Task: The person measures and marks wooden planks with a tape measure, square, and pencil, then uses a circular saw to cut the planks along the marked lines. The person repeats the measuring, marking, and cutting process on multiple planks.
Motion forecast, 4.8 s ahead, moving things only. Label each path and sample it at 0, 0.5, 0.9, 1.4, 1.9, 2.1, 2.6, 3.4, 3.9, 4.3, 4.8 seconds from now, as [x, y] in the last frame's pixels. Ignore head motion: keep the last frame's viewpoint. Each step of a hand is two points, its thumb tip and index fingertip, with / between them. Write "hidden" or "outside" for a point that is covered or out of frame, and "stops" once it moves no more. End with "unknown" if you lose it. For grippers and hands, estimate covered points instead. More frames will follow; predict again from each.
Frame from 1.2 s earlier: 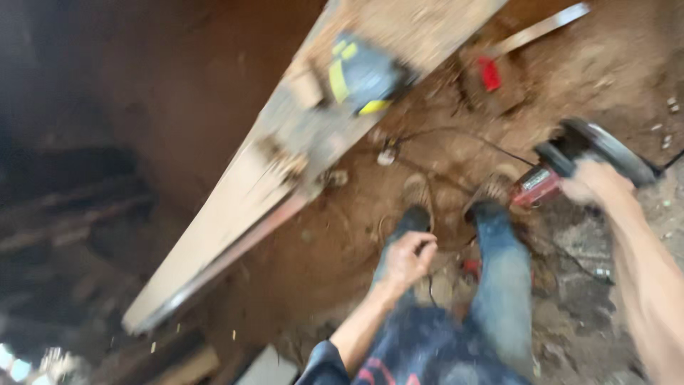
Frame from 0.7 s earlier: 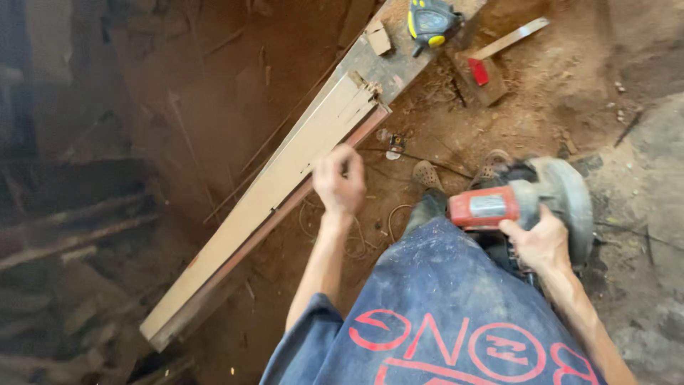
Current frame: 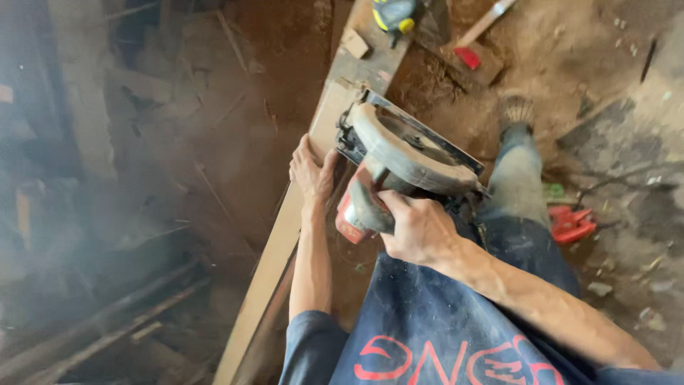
circular saw: [401, 166] [414, 154] [414, 147] [413, 145] [413, 145] [411, 145] [411, 145] [411, 141] [407, 139] [403, 138] [401, 137]
left hand: [335, 152]/[304, 134] [330, 150]/[299, 136] [332, 147]/[300, 138] [331, 146]/[300, 138] [330, 147]/[299, 139] [329, 148]/[299, 138] [329, 146]/[299, 138] [328, 145]/[298, 138] [328, 144]/[300, 137] stops
right hand: [379, 221]/[378, 196] [389, 223]/[381, 188] [390, 219]/[383, 184] [394, 218]/[384, 184] [394, 217]/[383, 185] [393, 219]/[382, 185] [392, 220]/[382, 183] [387, 214]/[380, 181] [386, 212]/[378, 179] [385, 213]/[376, 178] [384, 208]/[373, 176]

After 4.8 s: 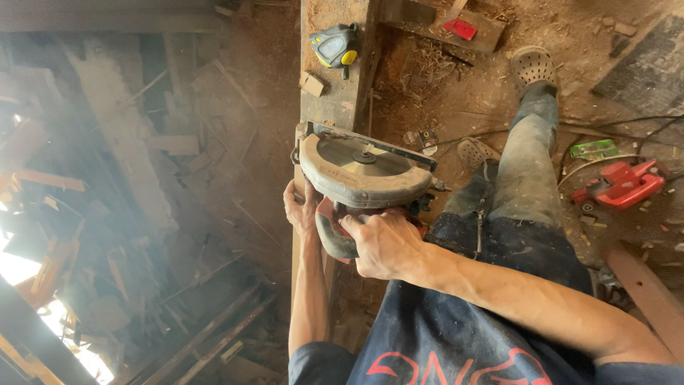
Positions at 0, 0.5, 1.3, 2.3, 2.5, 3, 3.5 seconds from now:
circular saw: [363, 178] [359, 175] [353, 172] [344, 170] [342, 169] [339, 168] [336, 167]
left hand: [312, 181]/[294, 181] [310, 181]/[296, 181] [306, 178]/[301, 183] [298, 177]/[303, 185] stops
right hand: [360, 251]/[345, 221] [355, 252]/[342, 220] [346, 248]/[335, 218] [336, 244]/[327, 215] [335, 243]/[326, 213] [329, 242]/[322, 213] [329, 240]/[320, 213]

